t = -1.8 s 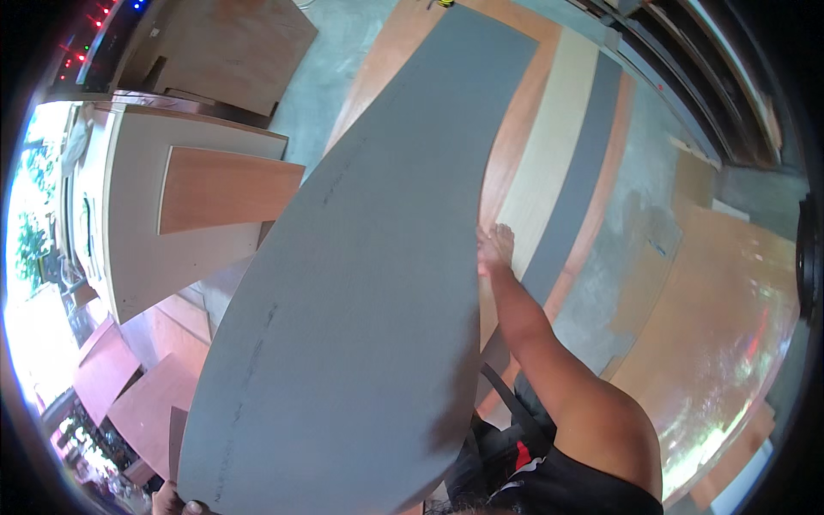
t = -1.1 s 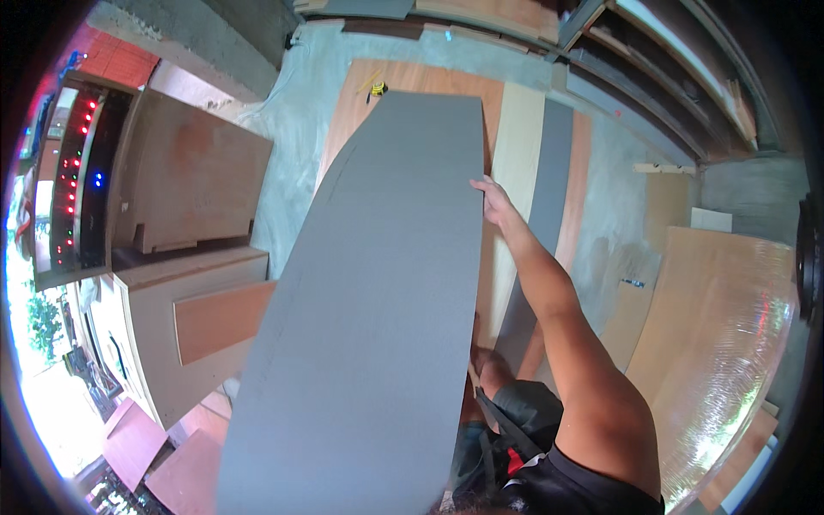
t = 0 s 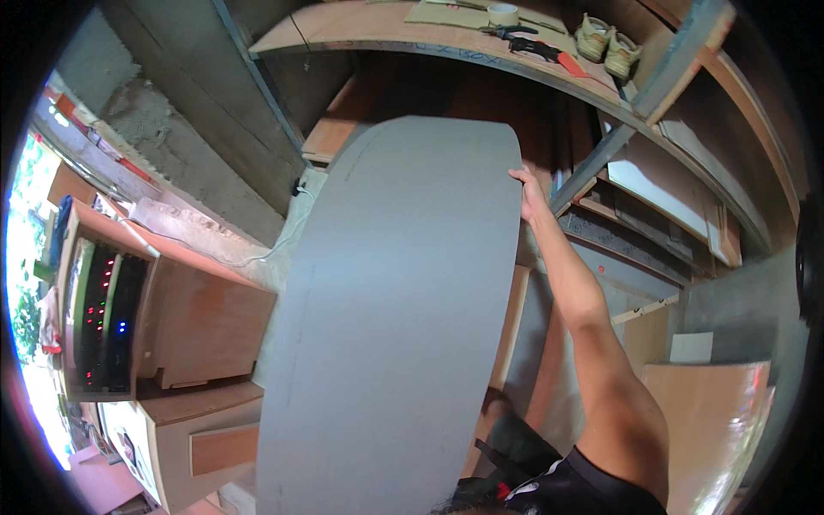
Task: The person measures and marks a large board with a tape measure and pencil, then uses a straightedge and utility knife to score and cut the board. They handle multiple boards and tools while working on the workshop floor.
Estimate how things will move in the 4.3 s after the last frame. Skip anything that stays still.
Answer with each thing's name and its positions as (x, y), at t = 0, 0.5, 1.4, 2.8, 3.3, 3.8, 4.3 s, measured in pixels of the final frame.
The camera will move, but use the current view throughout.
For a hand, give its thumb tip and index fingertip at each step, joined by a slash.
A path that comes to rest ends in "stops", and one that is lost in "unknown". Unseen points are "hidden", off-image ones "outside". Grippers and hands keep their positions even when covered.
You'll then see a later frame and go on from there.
wide gray laminate sheet: (399, 270) (452, 196) (474, 85) (477, 96) (464, 86) (494, 257) (494, 257)
left hand: (262, 488)/(256, 489) (281, 463)/(276, 466) (379, 199)/(378, 210) (448, 236)/(440, 238) (449, 182)/(444, 186) (483, 389)/(474, 401) (550, 441)/(540, 451)
right hand: (509, 169)/(505, 163) (506, 263)/(505, 273) (541, 206)/(525, 212) (530, 164)/(528, 165) (541, 221)/(537, 226) (546, 280)/(545, 280) (516, 266)/(518, 264)

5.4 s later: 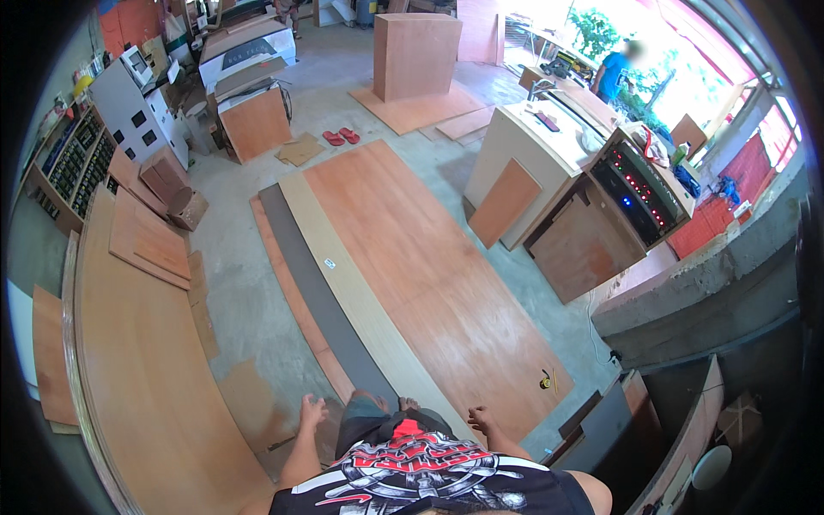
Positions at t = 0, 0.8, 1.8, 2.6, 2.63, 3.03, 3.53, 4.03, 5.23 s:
left hand: (321, 401)/(310, 395) (247, 333)/(242, 332) (247, 333)/(247, 334) (257, 312)/(258, 314) (257, 308)/(258, 310) (283, 293)/(286, 298) (276, 292)/(278, 295) (242, 329)/(244, 332) (245, 287)/(248, 293)
right hand: (467, 408)/(470, 409) (376, 293)/(381, 297) (389, 288)/(393, 294) (409, 344)/(412, 350) (411, 353)/(413, 359) (392, 403)/(390, 408) (396, 386)/(396, 391) (427, 279)/(433, 285) (364, 264)/(373, 275)

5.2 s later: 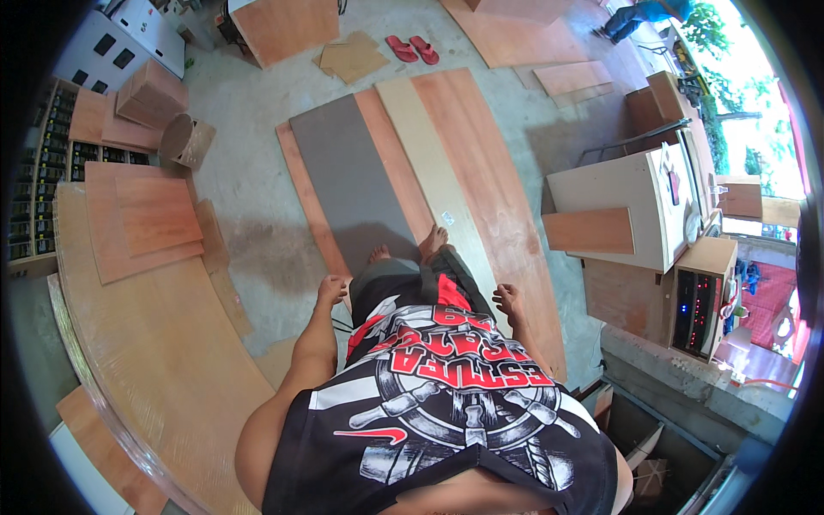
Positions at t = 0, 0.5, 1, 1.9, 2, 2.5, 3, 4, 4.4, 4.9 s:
left hand: (342, 279)/(340, 280) (339, 260)/(337, 259) (372, 322)/(368, 323) (367, 316)/(369, 318) (364, 307)/(362, 307) (350, 239)/(347, 239) (364, 122)/(359, 125) (432, 171)/(430, 178) (393, 93)/(388, 99) (462, 31)/(457, 34)
right hand: (499, 288)/(498, 289) (502, 248)/(501, 249) (532, 253)/(530, 256) (508, 234)/(505, 238) (505, 244)/(503, 249) (505, 219)/(502, 222) (503, 217)/(498, 223) (563, 110)/(559, 114) (526, 110)/(525, 117) (508, 177)/(501, 182)

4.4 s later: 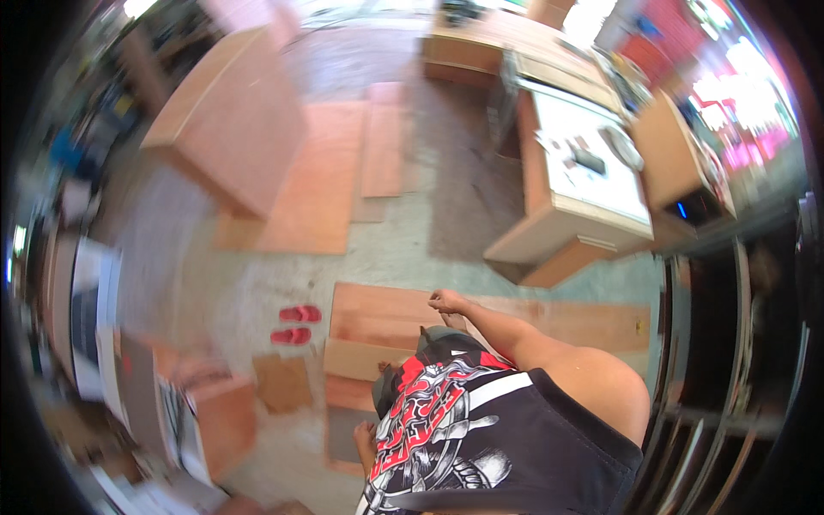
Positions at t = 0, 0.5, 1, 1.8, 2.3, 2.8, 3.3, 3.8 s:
left hand: (362, 419)/(365, 421) (311, 323)/(311, 322) (378, 310)/(376, 308) (497, 284)/(493, 284) (569, 295)/(565, 296) (632, 297)/(627, 297) (648, 345)/(648, 341) (665, 349)/(663, 346)
right hand: (428, 303)/(433, 301) (481, 350)/(481, 356) (527, 321)/(523, 324) (545, 392)/(539, 395) (577, 392)/(572, 394) (615, 380)/(610, 381) (631, 346)/(628, 349) (624, 329)/(628, 326)

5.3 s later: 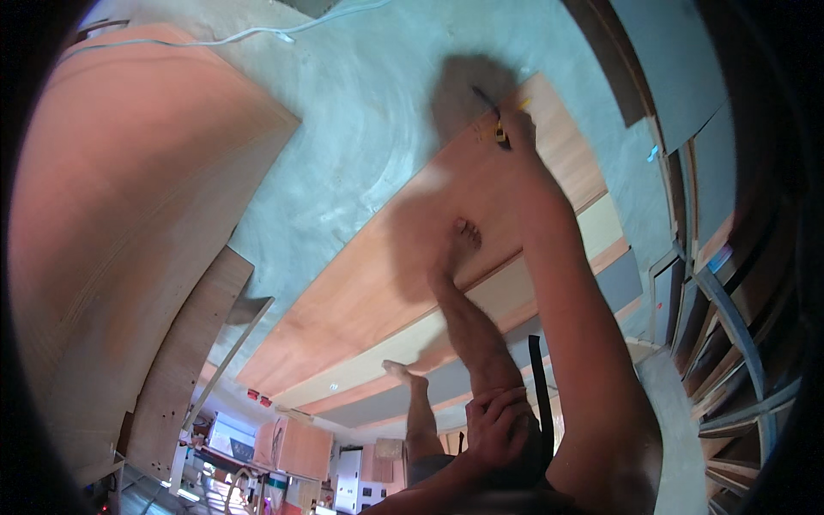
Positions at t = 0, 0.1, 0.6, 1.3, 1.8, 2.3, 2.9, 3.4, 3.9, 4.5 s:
yellow and black tape measure: (503, 135) (507, 159) (453, 415) (294, 509) (262, 508) (245, 487) (205, 476) (179, 459) (128, 443) (100, 414)
yellow pencil: (505, 113) (518, 122) (415, 428) outside outside (248, 495) (207, 477) (180, 466) (175, 461) (183, 455)
left hand: (523, 421)/(530, 404) (520, 420)/(527, 405) (427, 428)/(405, 405) outside/(289, 508) (267, 502)/(267, 494) (249, 483)/(252, 479) (209, 467)/(212, 465) (181, 456)/(185, 455) (175, 453)/(178, 451) (183, 450)/(188, 448)
right hand: (499, 105)/(507, 120) (499, 127)/(507, 142) (436, 382)/(435, 391) (279, 501)/(279, 483) (268, 506)/(262, 491) (253, 486)/(244, 474) (206, 473)/(207, 466) (179, 455)/(179, 447) (124, 426)/(123, 424) (99, 403)/(98, 400)

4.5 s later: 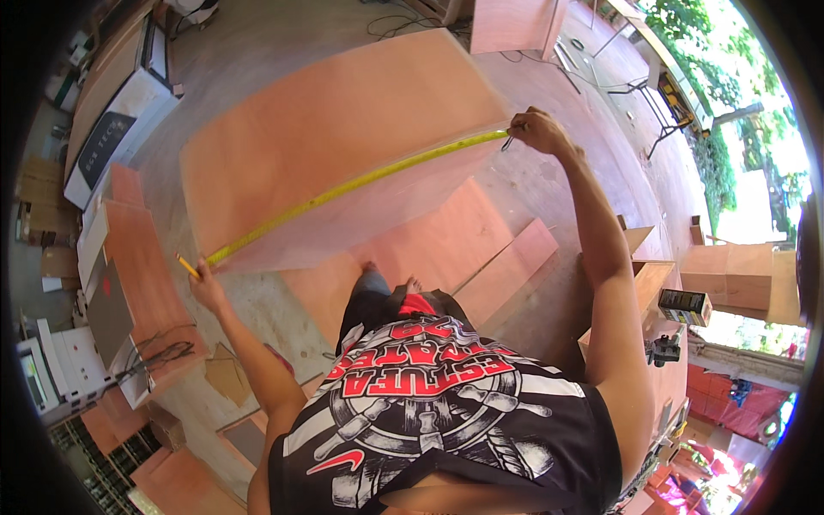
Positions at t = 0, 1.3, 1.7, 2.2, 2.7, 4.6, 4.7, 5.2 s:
yellow and black tape measure: (519, 127) (520, 132) (521, 132) (523, 132) (529, 125) (327, 115) (265, 164) (191, 367)
yellow pencil: (188, 267) (173, 298) (177, 301) (184, 301) (187, 299) (239, 400) (291, 417) hidden
left hand: (200, 259)/(202, 269) (168, 284)/(178, 293) (173, 288)/(184, 296) (181, 289)/(193, 296) (186, 289)/(196, 292) (243, 394)/(249, 390) (298, 416)/(305, 415) (413, 395)/(414, 386)
right hand: (511, 132)/(513, 129) (521, 124)/(525, 122) (520, 125)/(524, 123) (521, 125)/(524, 122) (520, 124)/(524, 122) (307, 128)/(319, 121) (252, 181)/(260, 171) (199, 378)/(196, 367)

